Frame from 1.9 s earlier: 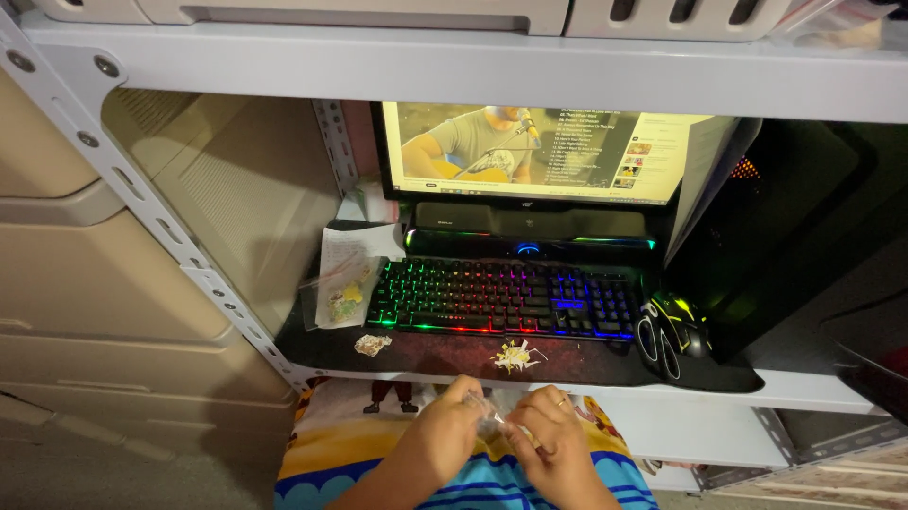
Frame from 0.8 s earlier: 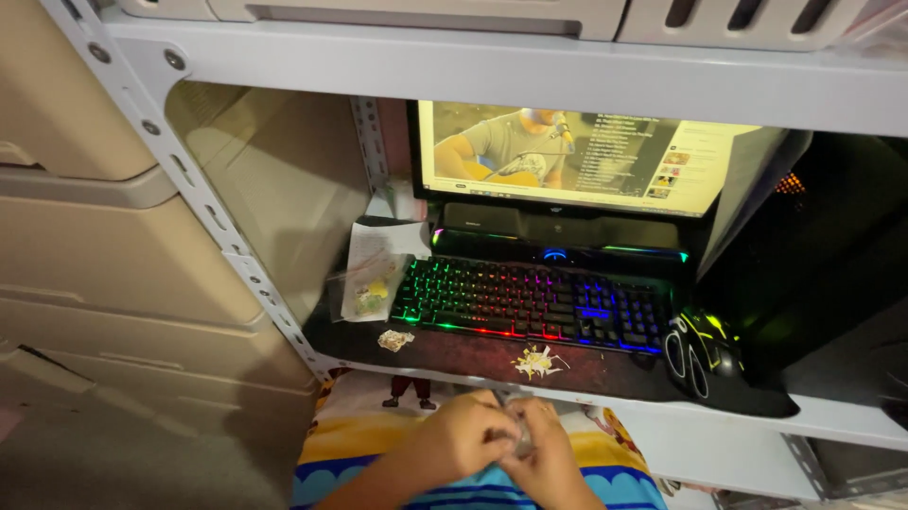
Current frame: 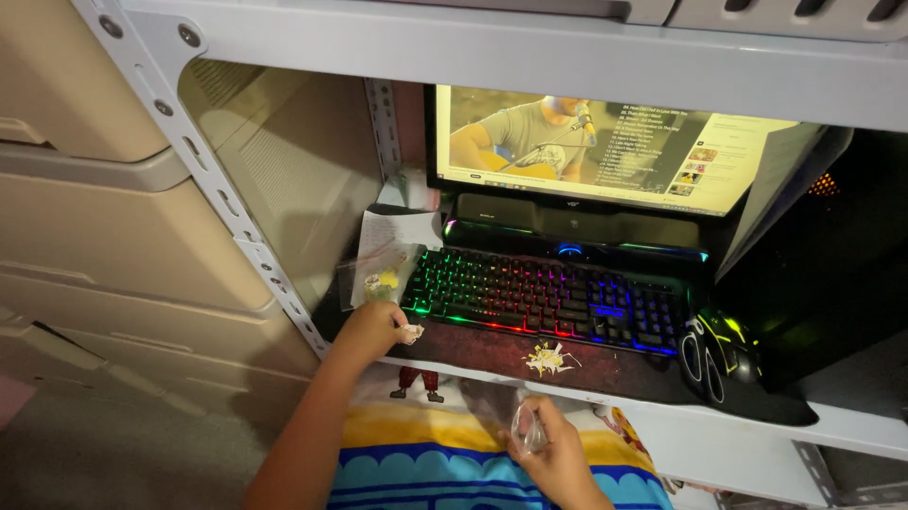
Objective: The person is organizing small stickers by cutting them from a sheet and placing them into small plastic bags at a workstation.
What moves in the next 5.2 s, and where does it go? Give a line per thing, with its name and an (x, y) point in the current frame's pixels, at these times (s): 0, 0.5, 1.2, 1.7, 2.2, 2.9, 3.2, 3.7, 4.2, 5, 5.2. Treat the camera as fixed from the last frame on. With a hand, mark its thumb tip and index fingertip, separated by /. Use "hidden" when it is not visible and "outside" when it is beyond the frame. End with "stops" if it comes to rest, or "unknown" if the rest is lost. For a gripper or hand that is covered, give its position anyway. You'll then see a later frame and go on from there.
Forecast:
small clear zip bag: (526, 426) (522, 423) (525, 420) (530, 415) (527, 403) (530, 409) (534, 412) (541, 419) (532, 420) stops
bunch of small cut stickers: (410, 333) (417, 333) (416, 333) (411, 326) (519, 394) hidden hidden hidden hidden hidden hidden
left hand: (414, 338)/(408, 332) (427, 332)/(417, 342) (420, 333)/(415, 334) (421, 328)/(415, 323) (514, 403)/(512, 390) (528, 411)/(519, 410) (521, 433)/(521, 424) (408, 346)/(412, 321) (417, 342)/(421, 333) (426, 345)/(416, 345) (426, 343)/(421, 342)
right hand: (502, 433)/(525, 428) (497, 430)/(518, 419) (501, 424)/(521, 412) (506, 421)/(526, 410) (508, 409)/(525, 391) (518, 418)/(536, 386) (511, 415)/(529, 389) (511, 428)/(529, 419) (502, 434)/(519, 422) stops

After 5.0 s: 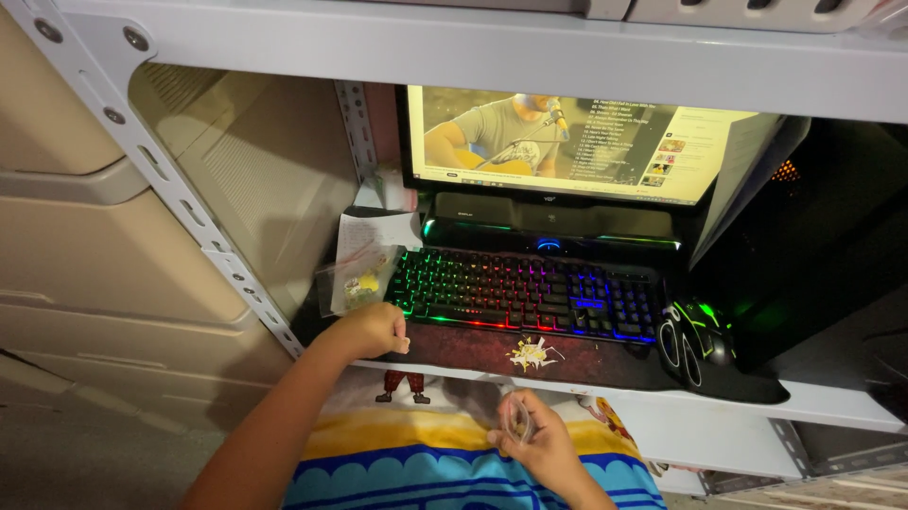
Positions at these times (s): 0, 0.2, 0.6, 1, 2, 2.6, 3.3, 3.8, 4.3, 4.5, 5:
small clear zip bag: (516, 415) (515, 414) (507, 408) (515, 405) (515, 401) (522, 380) (527, 398) (508, 431) (517, 416) (509, 417) (508, 450)
bunch of small cut stickers: hidden hidden hidden hidden (512, 408) (521, 403) (523, 415) (502, 450) (505, 451) (505, 451) (505, 471)
left hand: (409, 348)/(400, 349) (409, 346)/(404, 346) (445, 351)/(436, 351) (503, 409)/(511, 412) (507, 388)/(515, 387) (501, 392)/(501, 392) (501, 407)/(505, 395) (508, 423)/(507, 426) (517, 432)/(515, 436) (518, 430)/(528, 432) (517, 450)/(525, 461)
right hand: (488, 433)/(503, 419) (487, 431)/(502, 417) (481, 419)/(499, 411) (503, 423)/(510, 393) (528, 414)/(529, 376) (537, 405)/(546, 384) (558, 385)/(552, 381) (516, 429)/(514, 420) (522, 422)/(518, 376) (525, 422)/(504, 369) (517, 418)/(508, 410)

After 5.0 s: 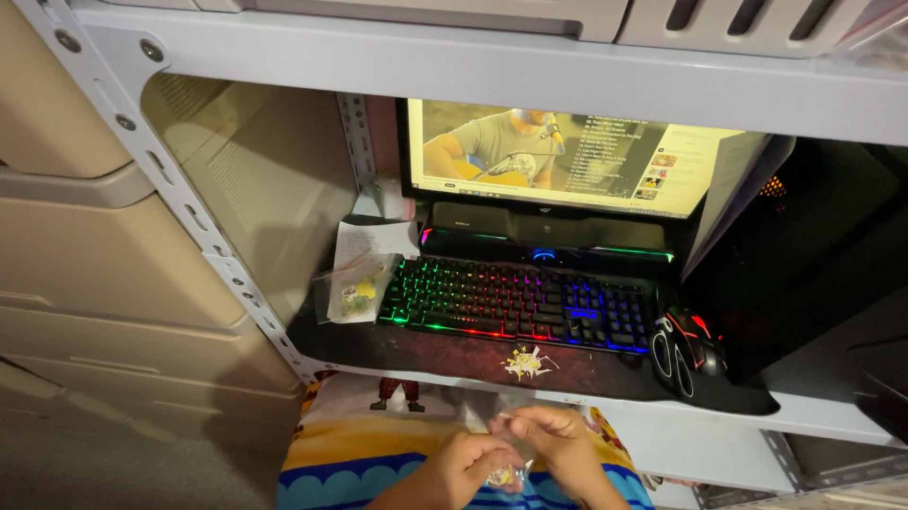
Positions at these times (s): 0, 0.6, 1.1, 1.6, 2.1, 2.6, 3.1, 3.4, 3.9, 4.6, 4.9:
small clear zip bag: (504, 456) (497, 452) (502, 442) (507, 442) (508, 444) (502, 446) (510, 453) (521, 449) (519, 455) (486, 433) (503, 458)
clear zip bag of stickers: (355, 288) (355, 288) (355, 288) (355, 288) (355, 288) (355, 288) (355, 288) (355, 288) (355, 287) (479, 368) (507, 426)
left hand: (512, 456)/(521, 468) (488, 429)/(485, 437) (502, 433)/(503, 433) (503, 435)/(499, 438) (502, 435)/(508, 435) (481, 411)/(480, 422) (343, 269)/(347, 263) (330, 265)/(336, 266) (363, 266)/(351, 266) (489, 364)/(480, 362) (425, 295)/(414, 302)
right hand: (513, 424)/(504, 417) (507, 437)/(505, 436) (511, 440)/(511, 435) (513, 446)/(516, 444) (506, 444)/(511, 443) (521, 442)/(525, 446) (558, 451)/(544, 451) (554, 446)/(558, 452) (549, 449)/(557, 459) (508, 417)/(510, 415) (526, 426)/(532, 428)

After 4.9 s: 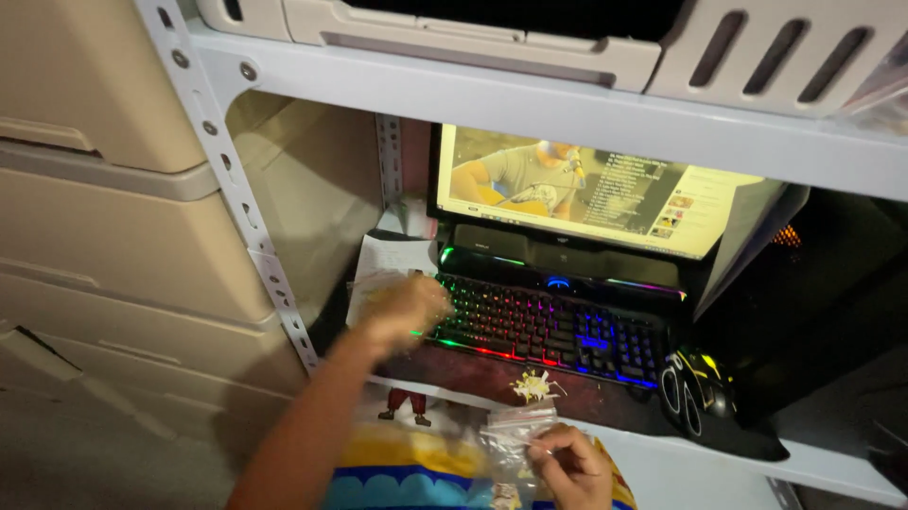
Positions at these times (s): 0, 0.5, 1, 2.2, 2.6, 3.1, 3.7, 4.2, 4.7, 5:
small clear zip bag: (508, 479) (516, 470) (488, 466) (497, 464) (513, 444) (458, 375) (447, 360) (406, 324) (367, 288) (367, 288)
pile of yellow and white paper scraps: (533, 385) (533, 385) (533, 385) (533, 385) (533, 385) (533, 385) (533, 385) (533, 385) (558, 389) (554, 401)
clear zip bag of stickers: (516, 442) (524, 455) (491, 452) hidden hidden hidden hidden hidden hidden hidden
clear zip bag of stickers: (374, 301) (373, 303) (498, 435) hidden hidden hidden hidden hidden hidden hidden
zip bag of yellow and green stickers: (373, 305) (373, 305) (373, 305) (500, 444) hidden hidden hidden hidden hidden hidden
left hand: (444, 313)/(433, 319) (363, 277)/(364, 279) (509, 429)/(494, 423) (499, 440)/(506, 418) (511, 432)/(507, 400) (437, 378)/(427, 354) (429, 362)/(428, 334) (372, 263)/(373, 266) (523, 416)/(560, 377) (531, 411)/(544, 401)
right hand: (532, 449)/(538, 451) (540, 447)/(544, 455) (513, 447)/(517, 449) (523, 443)/(531, 455) (529, 431)/(544, 421) (478, 387)/(481, 384) (465, 368)/(462, 345) (536, 433)/(535, 428) (544, 409)/(522, 396) (545, 407)/(523, 395)

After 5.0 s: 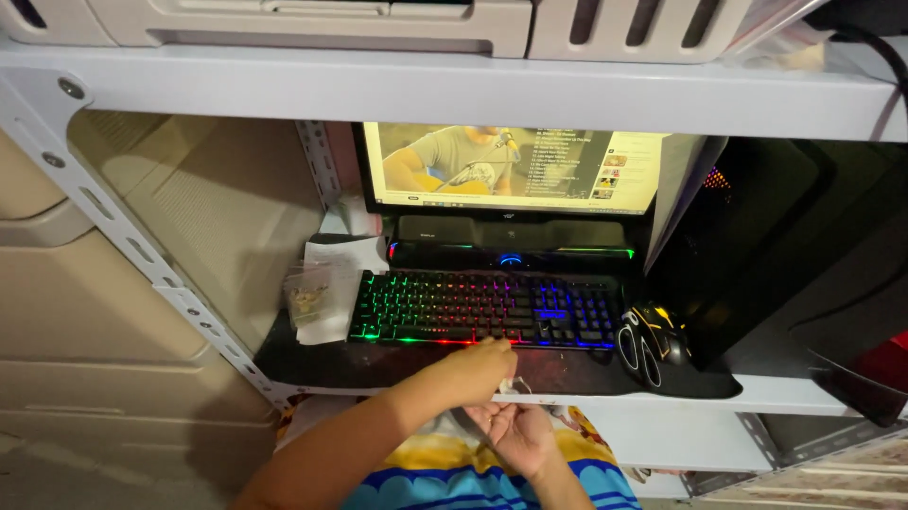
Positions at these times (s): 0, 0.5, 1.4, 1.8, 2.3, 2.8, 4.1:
pile of yellow and white paper scraps: (508, 384) (505, 417) (506, 422) (506, 423) (506, 425) (522, 444) hidden
left hand: (494, 393)/(506, 380) (481, 413)/(508, 377) (487, 416)/(513, 390) (482, 404)/(516, 388) (490, 426)/(507, 388) (517, 439)/(533, 437) (517, 448)/(514, 442)
right hand: (510, 385)/(487, 377) (510, 403)/(486, 389) (509, 404)/(489, 389) (509, 403)/(491, 390) (511, 405)/(490, 393) (508, 418)/(499, 404) (504, 425)/(508, 431)

